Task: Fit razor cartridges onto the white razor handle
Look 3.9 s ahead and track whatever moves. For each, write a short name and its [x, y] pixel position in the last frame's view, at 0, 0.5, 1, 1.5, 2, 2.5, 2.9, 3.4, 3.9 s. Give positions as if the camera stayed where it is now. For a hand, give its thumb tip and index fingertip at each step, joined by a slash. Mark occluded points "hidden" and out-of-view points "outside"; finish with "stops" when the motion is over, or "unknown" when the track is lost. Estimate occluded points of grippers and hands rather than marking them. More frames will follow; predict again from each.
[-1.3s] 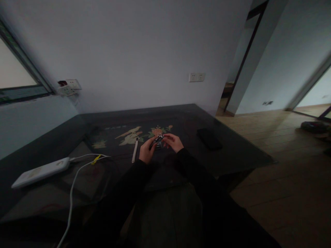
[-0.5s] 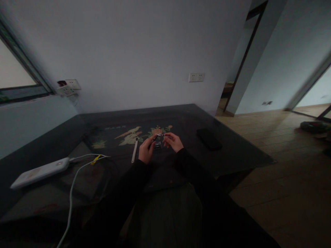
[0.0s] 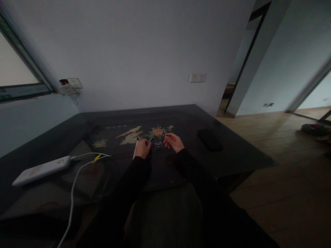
razor cartridge: [165, 136] [165, 136] [163, 139] [160, 141] [160, 141] [163, 142] [163, 143] [163, 143] [170, 136]
left hand: [150, 143]/[150, 144] [149, 143]/[149, 142] [152, 141]/[152, 138] [160, 144]/[161, 141] [159, 144]/[161, 142] [161, 143]/[161, 142] [164, 144]/[163, 141] [164, 145]/[163, 142] [146, 140]/[145, 136]
right hand: [165, 137]/[165, 136] [164, 138]/[164, 137] [162, 140]/[164, 138] [159, 144]/[162, 142] [160, 143]/[163, 143] [164, 138]/[166, 142] [165, 139]/[160, 146] [168, 143]/[161, 144] [171, 137]/[166, 137]

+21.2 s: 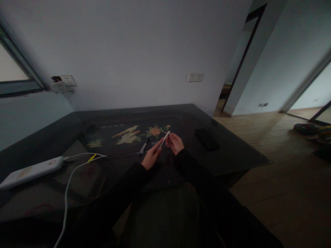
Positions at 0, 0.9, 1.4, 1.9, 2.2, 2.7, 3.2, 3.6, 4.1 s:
white razor handle: [164, 139] [164, 139] [164, 139] [162, 138] [163, 139] [162, 139] [164, 140] [161, 139] [163, 149]
left hand: [163, 148]/[162, 139] [162, 148]/[162, 139] [162, 148]/[162, 139] [161, 147]/[160, 138] [162, 148]/[162, 138] [162, 147]/[160, 138] [163, 148]/[163, 139] [158, 147]/[159, 140] [161, 153]/[163, 153]
right hand: [169, 134]/[166, 135] [169, 134]/[167, 135] [169, 135]/[167, 136] [169, 134]/[168, 136] [169, 134]/[168, 136] [169, 135]/[168, 136] [169, 134]/[167, 136] [172, 132]/[170, 134] [175, 130]/[172, 132]

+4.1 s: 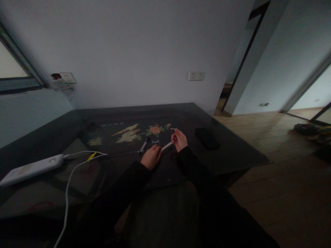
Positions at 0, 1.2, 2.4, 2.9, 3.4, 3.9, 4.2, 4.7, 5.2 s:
white razor handle: [164, 148] [157, 156] [157, 156] [157, 156] [157, 156] [157, 156] [157, 157] [170, 154] [161, 137]
razor cartridge: [173, 129] [159, 142] [161, 140] [158, 143] [159, 143] [156, 143] [156, 142] [156, 141] [152, 137]
left hand: [162, 152]/[163, 151] [158, 145]/[158, 143] [159, 145]/[157, 141] [159, 143]/[160, 145] [161, 145]/[161, 147] [155, 141]/[157, 143] [155, 141]/[156, 144] [154, 141]/[158, 142] [152, 139]/[154, 137]
right hand: [176, 129]/[173, 131] [163, 142]/[160, 147] [160, 142]/[161, 140] [161, 146]/[158, 143] [161, 146]/[157, 144] [159, 148]/[161, 149] [158, 151]/[162, 152] [167, 151]/[168, 151] [164, 143]/[162, 138]

